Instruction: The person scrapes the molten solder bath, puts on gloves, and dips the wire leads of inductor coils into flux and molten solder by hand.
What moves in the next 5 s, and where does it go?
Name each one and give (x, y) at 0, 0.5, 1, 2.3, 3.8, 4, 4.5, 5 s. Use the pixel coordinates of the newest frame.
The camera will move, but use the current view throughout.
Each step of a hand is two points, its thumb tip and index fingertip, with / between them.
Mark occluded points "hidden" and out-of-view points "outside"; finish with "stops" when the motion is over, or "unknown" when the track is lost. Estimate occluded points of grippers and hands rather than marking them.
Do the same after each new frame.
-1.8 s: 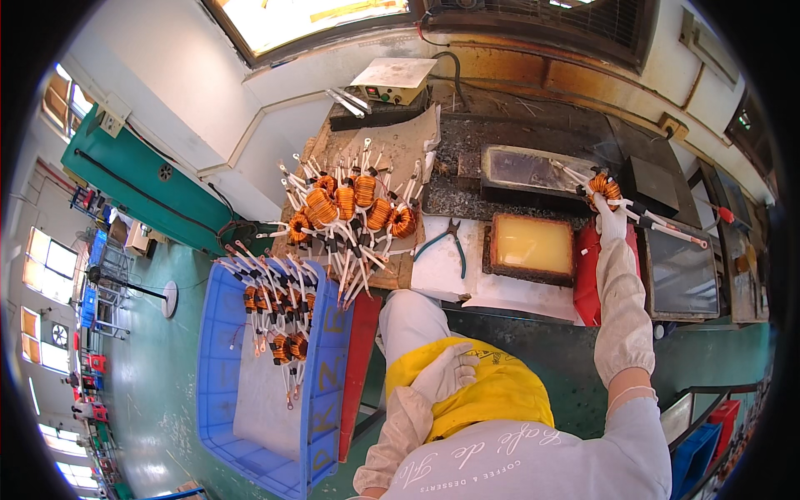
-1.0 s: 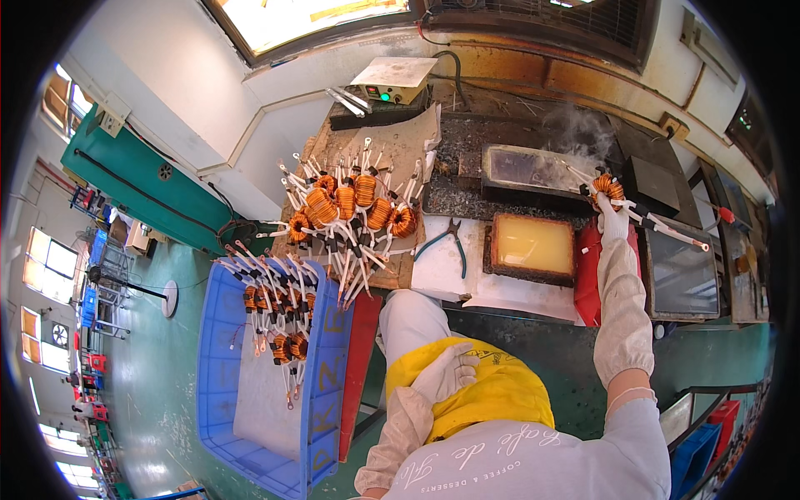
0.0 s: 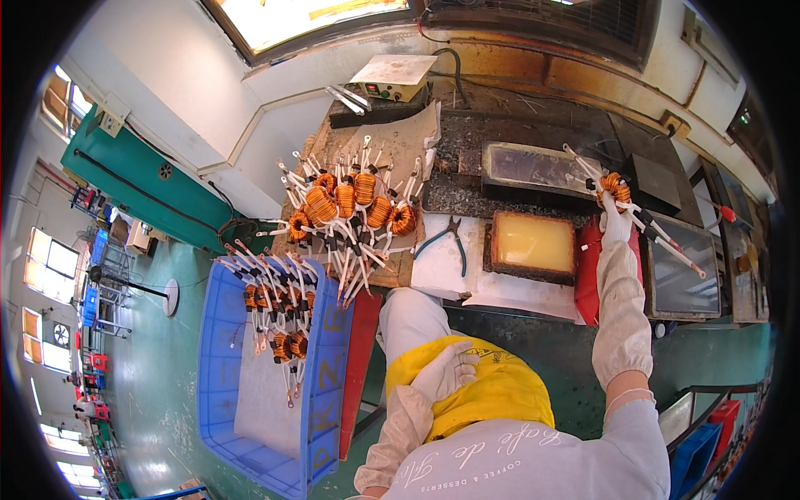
copper toroidal inductor coil with white leads: (615, 190) (617, 190) (637, 219) (568, 271) (393, 212) (398, 203) stops
left hand: (450, 346)/(470, 347) (451, 344)/(471, 345) (455, 344)/(472, 345) (536, 279)/(554, 275) (395, 230)/(386, 231) (402, 222)/(390, 225) (411, 223)/(394, 221) (399, 257)/(393, 249)
right hand: (607, 191)/(613, 196) (611, 192)/(616, 192) (647, 216)/(630, 200) (582, 281)/(565, 275) (616, 247)/(612, 242) stops

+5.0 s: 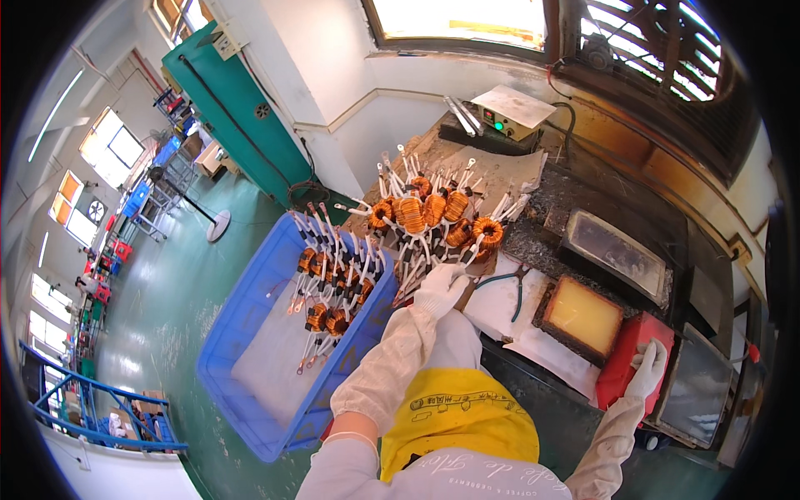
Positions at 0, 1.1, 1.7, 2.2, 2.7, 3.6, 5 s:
copper toroidal inductor coil with white leads: (319, 317) (321, 315) (294, 315) (322, 328) (429, 374) (509, 374) (543, 369)
left hand: (464, 281)/(460, 272) (327, 314)/(312, 304) (293, 307)/(288, 310) (325, 315)/(315, 312) (428, 370)/(418, 359) (512, 389)/(519, 363) (478, 349)/(501, 344)
right hand: (653, 345)/(651, 340) (658, 340)/(656, 335) (657, 341)/(653, 336) (598, 336)/(597, 326) (573, 350)/(538, 359) (488, 380)/(509, 352) (527, 383)/(542, 350)

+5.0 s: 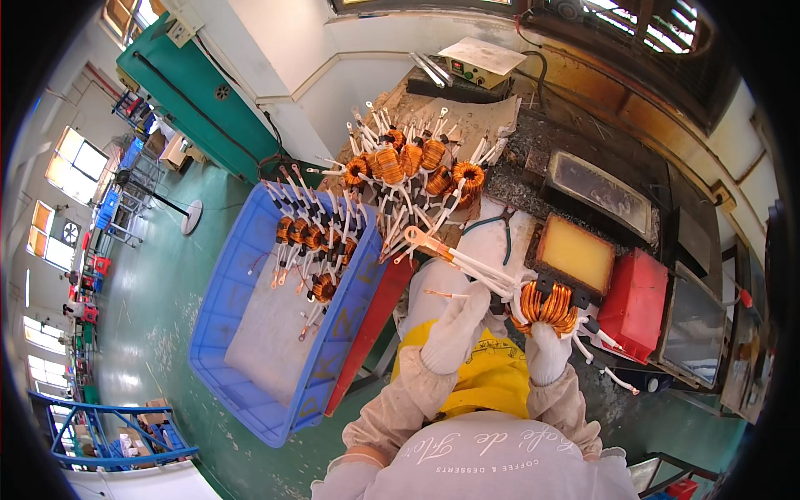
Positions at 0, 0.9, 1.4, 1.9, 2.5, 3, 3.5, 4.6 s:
copper toroidal inductor coil with white leads: (546, 306) (546, 311) (560, 308) (576, 309) (581, 311) (615, 294) (638, 278) (630, 277)
left hand: (478, 290)/(500, 284) (499, 322)/(513, 297) (497, 307)/(507, 283) (477, 282)/(508, 284) (485, 286)/(505, 287) (490, 298)/(507, 298) (462, 323)/(477, 329) (475, 330)/(490, 338)
right hand: (532, 323)/(542, 289) (531, 332)/(536, 298) (549, 326)/(544, 305) (565, 323)/(567, 305) (573, 326)/(574, 306) (609, 304)/(614, 287) (634, 283)/(641, 274) (627, 283)/(635, 274)

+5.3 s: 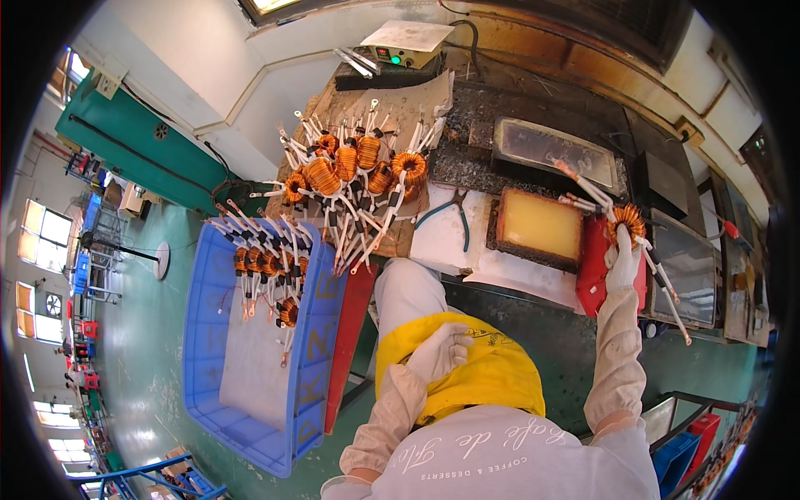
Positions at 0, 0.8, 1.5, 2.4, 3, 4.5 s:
copper toroidal inductor coil with white leads: (625, 224) (619, 199) (612, 194) stops
right hand: (622, 228)/(624, 227) (615, 199)/(623, 204) (606, 198)/(611, 202) stops

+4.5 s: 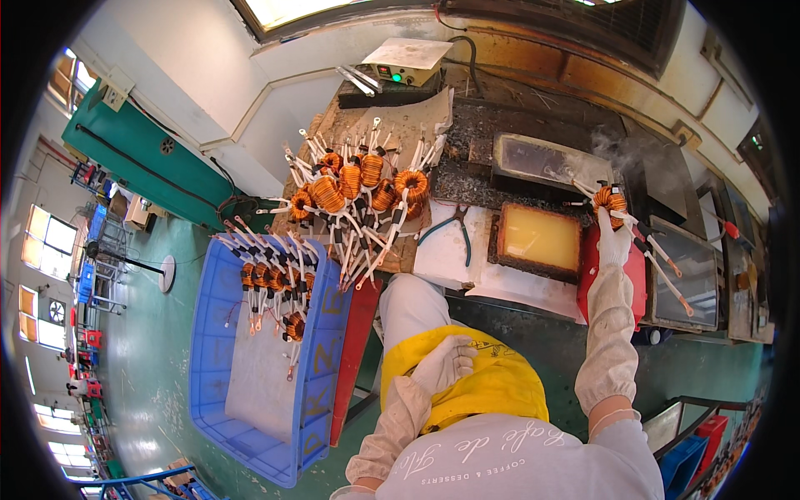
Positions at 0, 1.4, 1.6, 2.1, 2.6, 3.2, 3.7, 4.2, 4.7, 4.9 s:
right hand: (603, 209)/(610, 212) (604, 213)/(612, 211) (606, 213)/(613, 212) (614, 216)/(618, 215) (613, 194)/(618, 193) stops

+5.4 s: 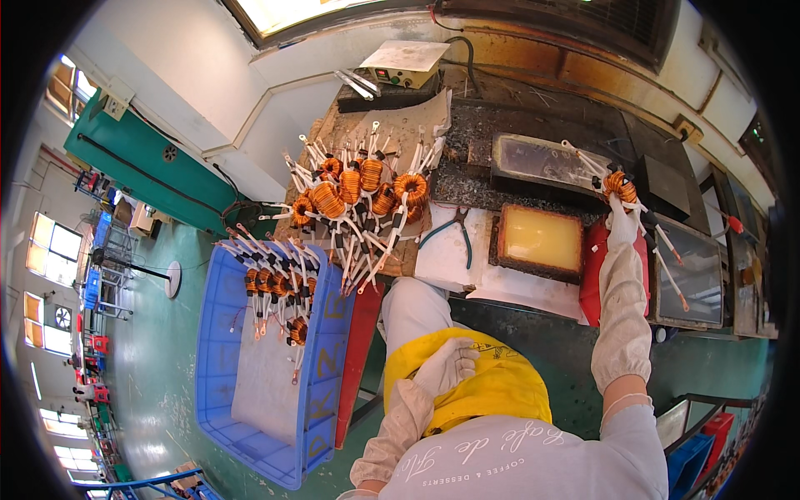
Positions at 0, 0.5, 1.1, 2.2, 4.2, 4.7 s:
copper toroidal inductor coil with white leads: (619, 189) (619, 188) (604, 168) (624, 160) (511, 207) (510, 211)
left hand: (455, 339)/(470, 343) (454, 339)/(471, 343) (455, 338)/(471, 341) (456, 338)/(471, 342) (520, 244)/(512, 230) (478, 194)/(482, 164)
right hand: (613, 191)/(620, 194) (613, 192)/(620, 190) (604, 177)/(608, 163) (626, 169)/(630, 149) (508, 224)/(523, 208) (506, 214)/(509, 204)

